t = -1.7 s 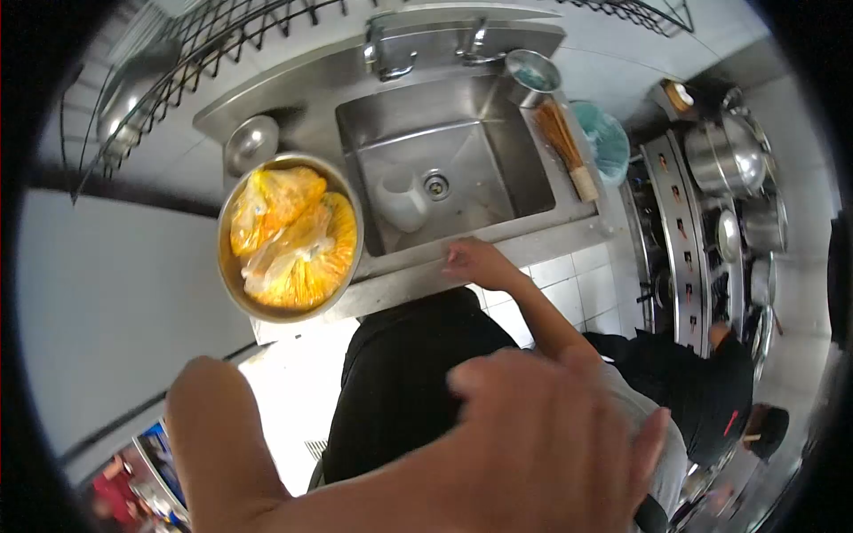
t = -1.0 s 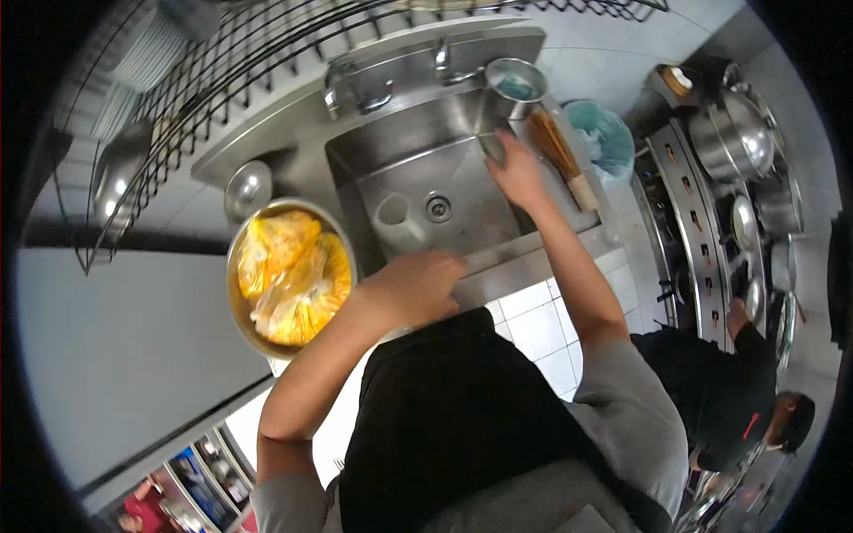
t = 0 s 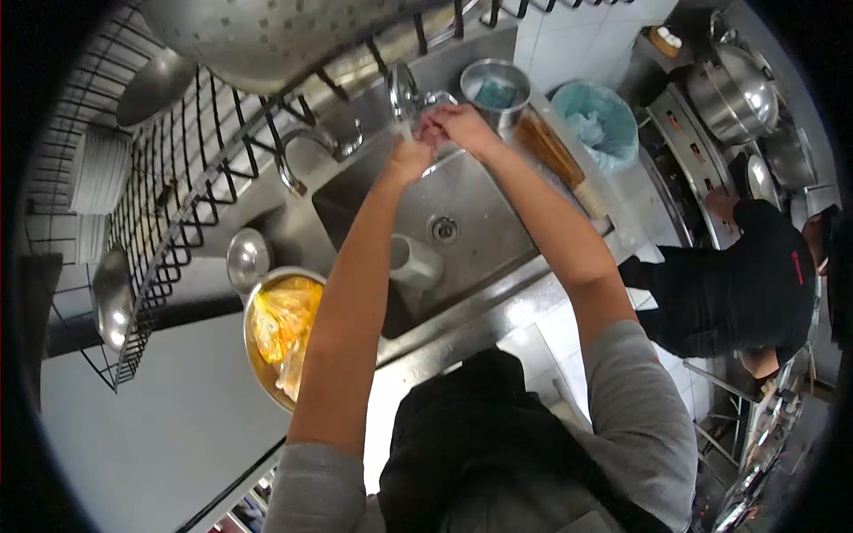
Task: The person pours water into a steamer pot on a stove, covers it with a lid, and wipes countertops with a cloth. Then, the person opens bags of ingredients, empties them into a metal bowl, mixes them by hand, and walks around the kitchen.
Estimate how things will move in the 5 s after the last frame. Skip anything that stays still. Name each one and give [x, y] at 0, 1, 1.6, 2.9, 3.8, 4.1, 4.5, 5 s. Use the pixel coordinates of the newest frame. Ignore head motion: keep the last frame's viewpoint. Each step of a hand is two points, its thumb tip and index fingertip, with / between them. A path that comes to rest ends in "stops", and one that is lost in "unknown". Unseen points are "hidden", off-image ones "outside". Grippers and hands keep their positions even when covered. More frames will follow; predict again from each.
white plastic pitcher: [414, 264] [281, 215] [271, 212] stops
clear plastic bag of orange food: [292, 366] [292, 366] [292, 366] [364, 319] [413, 276] [314, 306] [272, 324] [320, 327]
left hand: [429, 142]/[424, 157] [277, 220]/[286, 236] [291, 316]/[268, 301] [288, 296]/[287, 279] [240, 407]/[242, 399] [248, 372]/[243, 360] [239, 376]/[241, 367] [279, 403]/[269, 392]
right hand: [430, 121]/[425, 119] [389, 175]/[385, 176] [416, 189]/[413, 182] [346, 306]/[332, 277] [413, 262]/[417, 249] [277, 296]/[286, 269] [246, 289]/[257, 272] [277, 281]/[283, 260]

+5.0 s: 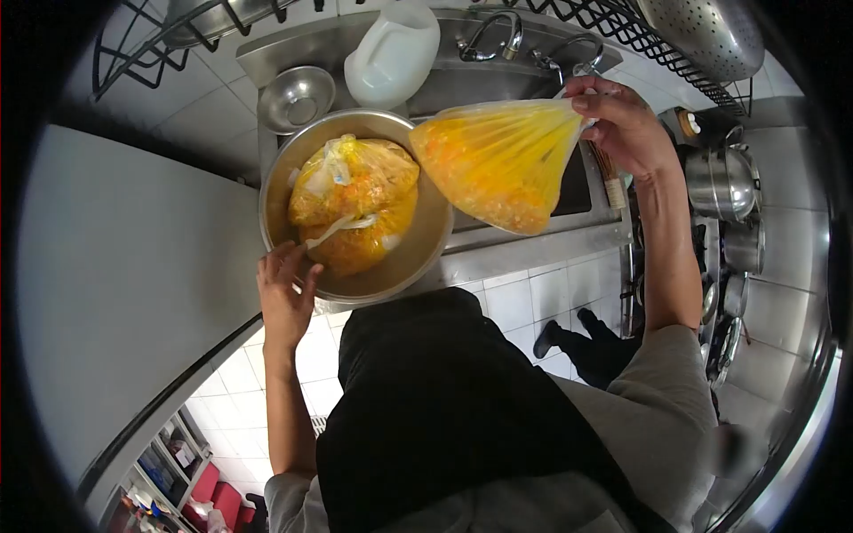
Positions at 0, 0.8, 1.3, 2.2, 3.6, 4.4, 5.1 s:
clear plastic bag of orange food: [498, 164] [460, 193] [471, 202] stops
yellow plastic bag of food: [360, 173] [360, 173] [360, 173] [360, 173] [360, 191] [347, 178] [371, 207]
left hand: [309, 262]/[299, 244] [330, 327]/[321, 312] [363, 311]/[359, 300] [348, 361]/[345, 352] [333, 236]/[329, 236] [324, 198]/[320, 198] [272, 212]/[258, 215]
right hand: [583, 100]/[567, 90] [461, 206]/[459, 195] [516, 101]/[511, 104] [567, 71]/[564, 67] [347, 172]/[342, 163] [357, 205]/[350, 195] [339, 171]/[345, 166]

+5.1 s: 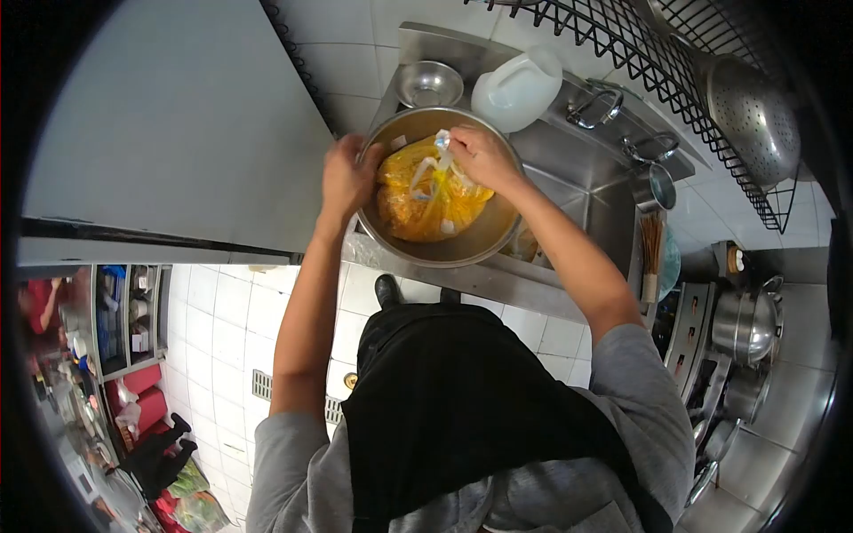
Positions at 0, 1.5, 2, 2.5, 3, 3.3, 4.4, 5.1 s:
large steel mixing bowl: [439, 187] [613, 220] [621, 214] [494, 180] [444, 190] [454, 189] stops
yellow plastic bag of food: [424, 200] [653, 288] [645, 288] [638, 250] [464, 163] [447, 165] hidden hidden
yellow plastic bag of food: [456, 187] [656, 265] [661, 304] [656, 271] [517, 188] [468, 154] hidden hidden
left hand: [378, 147]/[363, 145] [613, 206]/[615, 201] [619, 221]/[624, 217] [418, 181]/[417, 178] [362, 186]/[364, 203] [333, 147]/[334, 150] outside outside
right hand: [449, 143]/[453, 143] [722, 256]/[711, 260] [716, 267]/[707, 268] [731, 206]/[719, 205] [586, 73]/[575, 102] [507, 113]/[497, 124] [344, 438]/[348, 434] outside

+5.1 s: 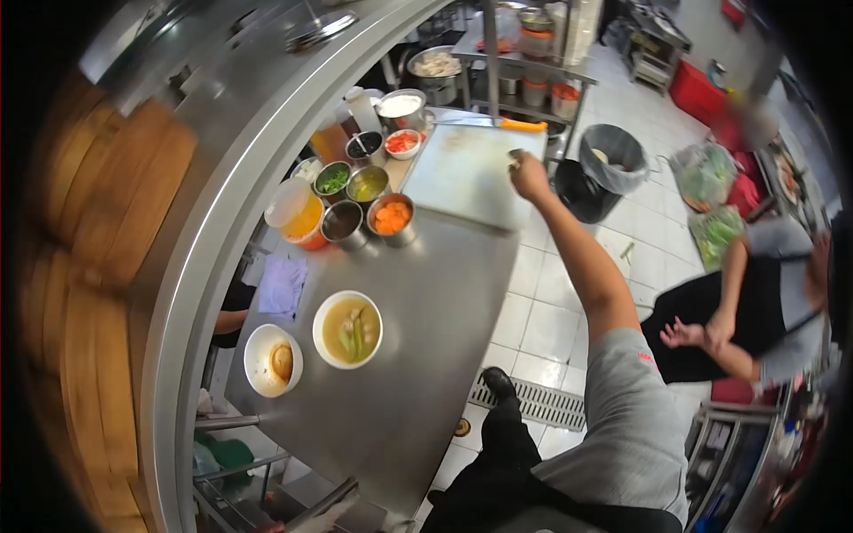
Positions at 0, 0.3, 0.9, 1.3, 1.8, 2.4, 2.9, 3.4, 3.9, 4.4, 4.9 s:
long knife with orange handle: [498, 124] [490, 124] [513, 162] [386, 475] [384, 530] outside outside outside outside outside [428, 495]
white towel with red stripe: [327, 513] [327, 513] outside [241, 524] outside outside stops
left hand: outside/[259, 521] outside outside outside outside outside outside outside outside outside outside
right hand: [513, 164]/[512, 153] [519, 126]/[518, 118] [536, 192]/[542, 178] [469, 483]/[463, 469] outside/[431, 530] outside outside outside outside outside [469, 503]/[471, 489]

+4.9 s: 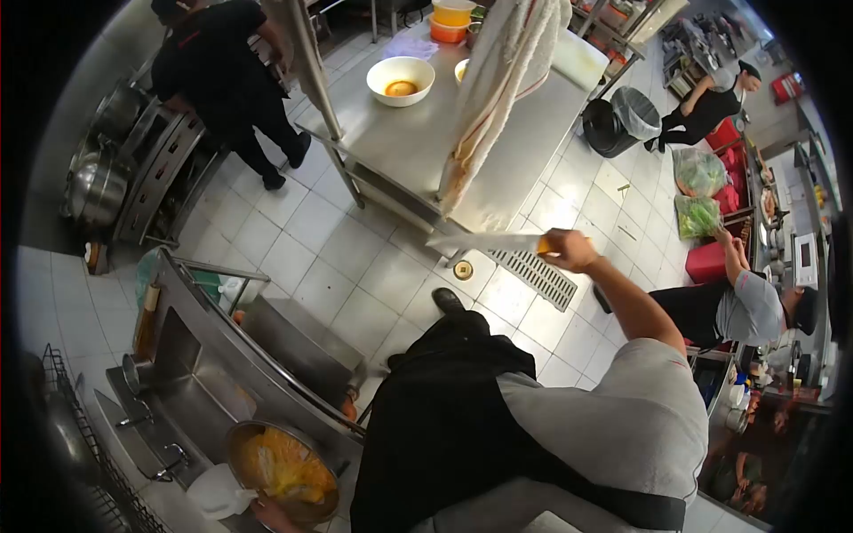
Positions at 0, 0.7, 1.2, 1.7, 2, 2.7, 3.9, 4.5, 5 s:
yellow plastic bag of food: [293, 473] [293, 473] [299, 481] [296, 475] [289, 472] [283, 468] [260, 505] [255, 511] [228, 499]
long knife with orange handle: [504, 243] [494, 165] hidden hidden hidden hidden hidden hidden hidden
left hand: [257, 484]/[255, 495] [298, 499]/[299, 504] [314, 516]/[313, 517] [319, 488]/[315, 496] [312, 499]/[309, 502] [276, 485]/[267, 483] [277, 531]/[276, 532] outside [276, 519]/[278, 518]
right hand: [542, 256]/[545, 243] [495, 174]/[496, 164] [290, 480]/[282, 471] [271, 486]/[267, 474] [259, 477]/[256, 467] [244, 462]/[243, 457] [221, 509]/[221, 506] [233, 508]/[229, 505] [194, 495]/[195, 494]

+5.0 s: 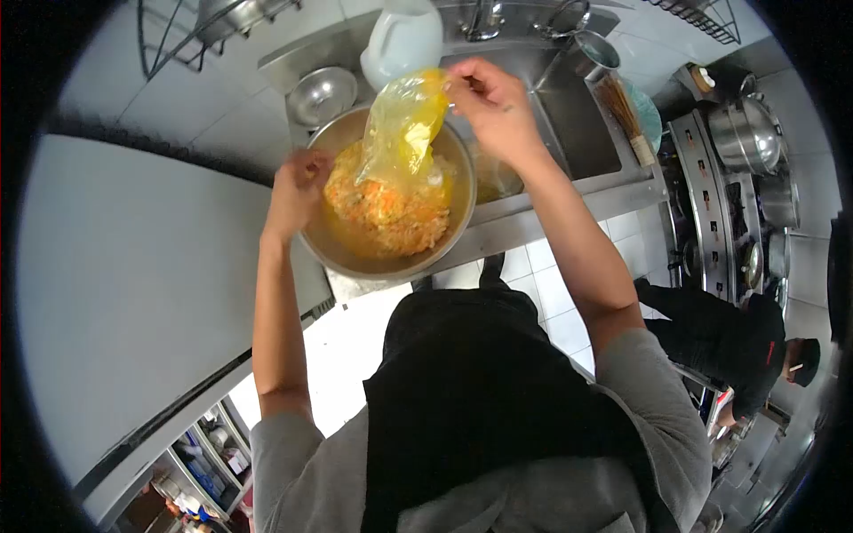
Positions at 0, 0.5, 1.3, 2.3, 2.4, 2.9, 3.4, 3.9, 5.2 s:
yellow plastic bag of food: [405, 129] [649, 75] [673, 115] hidden hidden hidden hidden hidden hidden
yellow plastic bag of food: [407, 184] [407, 184] [407, 184] [358, 195] [349, 199] [371, 176] [356, 182] [364, 179] [377, 184]
left hand: [331, 160]/[329, 156] [378, 142]/[375, 145] [346, 221]/[343, 215] [285, 288]/[282, 280] [286, 281]/[282, 272] [340, 196]/[332, 181] [282, 165]/[282, 161] [365, 111]/[354, 115] [346, 144]/[342, 136]
right hand: [450, 79]/[449, 77] [694, 79]/[691, 75] [468, 146]/[461, 144] [347, 143]/[355, 143] [342, 136]/[350, 136] [404, 60]/[404, 65] [432, 87]/[434, 96] [372, 122]/[375, 104] [368, 136]/[364, 126]

